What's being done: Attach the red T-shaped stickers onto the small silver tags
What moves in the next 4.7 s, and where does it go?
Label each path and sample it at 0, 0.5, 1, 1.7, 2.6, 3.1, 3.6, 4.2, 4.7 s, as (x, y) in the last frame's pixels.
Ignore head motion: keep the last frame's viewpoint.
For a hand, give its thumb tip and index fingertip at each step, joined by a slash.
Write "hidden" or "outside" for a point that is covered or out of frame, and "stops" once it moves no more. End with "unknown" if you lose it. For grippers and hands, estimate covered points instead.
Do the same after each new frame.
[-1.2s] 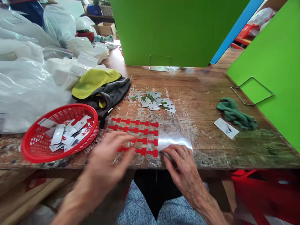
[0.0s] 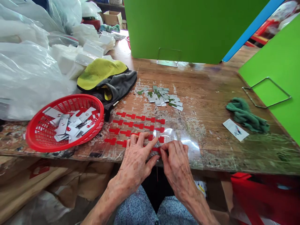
red T-shaped sticker: (157, 151) (165, 158) (169, 158) (192, 146) (199, 117) (187, 145) (175, 155) stops
small silver tag: hidden hidden hidden hidden (176, 120) (165, 148) (167, 152) stops
left hand: (152, 154)/(159, 140) (152, 156)/(159, 139) (167, 152)/(158, 161) (168, 99)/(168, 97) (178, 108)/(170, 118) (175, 144)/(169, 146) (172, 157)/(174, 150) (170, 158)/(172, 150) (169, 158)/(171, 150)
right hand: (166, 149)/(160, 154) (175, 157)/(172, 162) (172, 154)/(176, 146) (197, 146)/(191, 154) (190, 127)/(190, 123) (188, 147)/(186, 151) (180, 156)/(179, 163) (177, 155)/(177, 162) (176, 155)/(176, 162)

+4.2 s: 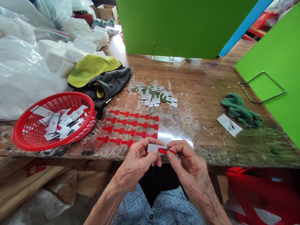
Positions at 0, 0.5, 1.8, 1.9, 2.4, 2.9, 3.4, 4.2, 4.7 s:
red T-shaped sticker: (164, 151) (163, 152) (162, 149) (162, 149) (162, 152) (160, 154) (158, 154) (147, 147) hidden
small silver tag: (157, 149) (156, 149) (155, 148) (156, 148) (153, 151) (151, 153) (150, 154) (137, 147) hidden
left hand: (161, 154)/(163, 146) (160, 154)/(163, 146) (158, 150)/(161, 147) (158, 150)/(162, 147) (157, 150)/(157, 148) (158, 151)/(154, 151) (156, 151)/(154, 154) (140, 140)/(137, 140) (138, 140)/(141, 131)
right hand: (169, 151)/(168, 158) (167, 151)/(168, 158) (167, 152)/(163, 153) (167, 152)/(164, 154) (168, 152)/(173, 146) (165, 152)/(169, 146) (162, 151)/(167, 144) (163, 144)/(160, 149) (164, 141)/(157, 139)

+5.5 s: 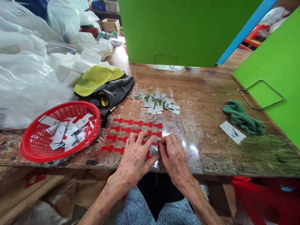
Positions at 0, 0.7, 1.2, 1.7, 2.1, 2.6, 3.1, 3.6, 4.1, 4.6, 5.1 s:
red T-shaped sticker: (156, 144) (157, 144) (165, 155) (165, 150) (165, 154) (181, 148) (184, 143) (168, 156) (165, 159) (163, 159) (161, 158)
small silver tag: hidden hidden hidden hidden hidden hidden (159, 133) (157, 155) (158, 158) (156, 158) (155, 158)
left hand: (152, 154)/(156, 138) (152, 154)/(157, 139) (162, 153)/(158, 154) (165, 150)/(157, 158) (170, 151)/(162, 159) (151, 108)/(150, 108) (160, 129)/(157, 135) (163, 155)/(162, 152) (163, 161)/(165, 155) (162, 162)/(163, 154) (159, 162)/(163, 155)
right hand: (164, 143)/(159, 145) (164, 147)/(159, 145) (170, 151)/(174, 148) (167, 152)/(177, 131) (165, 151)/(164, 158) (185, 147)/(183, 157) (185, 143)/(183, 149) (171, 156)/(170, 162) (169, 158)/(168, 164) (167, 159)/(167, 164) (165, 158)/(164, 164)

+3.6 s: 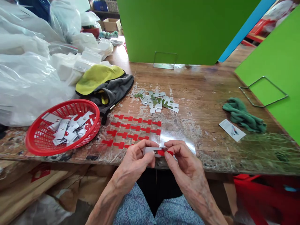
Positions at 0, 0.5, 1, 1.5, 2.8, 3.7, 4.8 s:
red T-shaped sticker: (164, 153) (162, 155) (160, 155) (159, 155) (161, 158) (158, 159) (153, 152)
small silver tag: (154, 151) (155, 154) (154, 154) (153, 155) (153, 158) (151, 159) (145, 155)
left hand: (159, 152)/(159, 148) (159, 157)/(162, 151) (158, 157)/(160, 151) (156, 158)/(159, 151) (157, 155)/(157, 156) (156, 156)/(155, 157) (149, 153)/(149, 151)
right hand: (167, 153)/(166, 159) (166, 154)/(165, 160) (164, 155)/(163, 160) (161, 155)/(161, 160) (165, 156)/(169, 147) (164, 156)/(166, 148) (171, 156)/(169, 146)

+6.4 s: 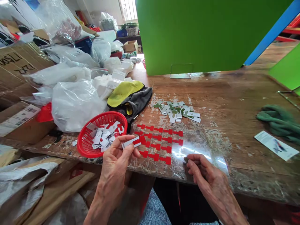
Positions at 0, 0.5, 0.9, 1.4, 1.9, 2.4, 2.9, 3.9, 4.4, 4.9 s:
red T-shaped sticker: (140, 140) (126, 133) (114, 128) stops
small silver tag: (133, 143) (120, 135) (109, 128) stops
red T-shaped sticker: (178, 142) (178, 142) (178, 142) (178, 142) (178, 142) (182, 149) (182, 154) (197, 152) (196, 162) (191, 170)
small silver tag: hidden hidden hidden hidden hidden hidden hidden hidden (183, 158) (182, 165)
left hand: (137, 142)/(134, 138) (110, 128)/(104, 119) (175, 150)/(178, 138) (175, 151)/(177, 137) (174, 152)/(178, 137) (179, 149)/(176, 141) (182, 151)/(174, 159) (175, 119)/(175, 119) (194, 161)/(187, 162) (191, 167)/(187, 162)
right hand: (189, 161)/(186, 161) (189, 162)/(185, 162) (188, 145)/(181, 141) (186, 143)/(180, 141) (185, 143)/(177, 146) (191, 149)/(190, 154) (183, 156)/(183, 145) (202, 151)/(201, 158) (203, 162)/(202, 169) (197, 171)/(196, 177)

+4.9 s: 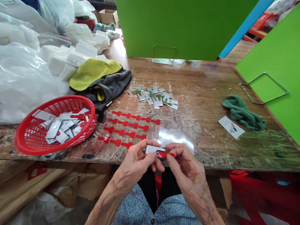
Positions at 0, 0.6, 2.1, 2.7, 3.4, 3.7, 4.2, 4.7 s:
red T-shaped sticker: (164, 154) (162, 154) (159, 152) (160, 155) (157, 156) (155, 158) (157, 156) (95, 114)
small silver tag: (155, 151) (154, 152) (152, 152) (153, 154) (150, 157) (148, 159) (148, 157) (80, 117)
left hand: (163, 152)/(161, 147) (160, 155)/(160, 149) (157, 152)/(157, 150) (156, 155)/(155, 153) (155, 154)/(152, 154) (155, 156)/(152, 156) (154, 154)/(150, 155) (94, 119)/(88, 115)
right hand: (169, 155)/(167, 161) (166, 155)/(165, 160) (166, 155)/(159, 156) (166, 154)/(171, 142) (163, 154)/(166, 143) (160, 155)/(167, 143) (158, 147)/(157, 162) (166, 145)/(164, 147)

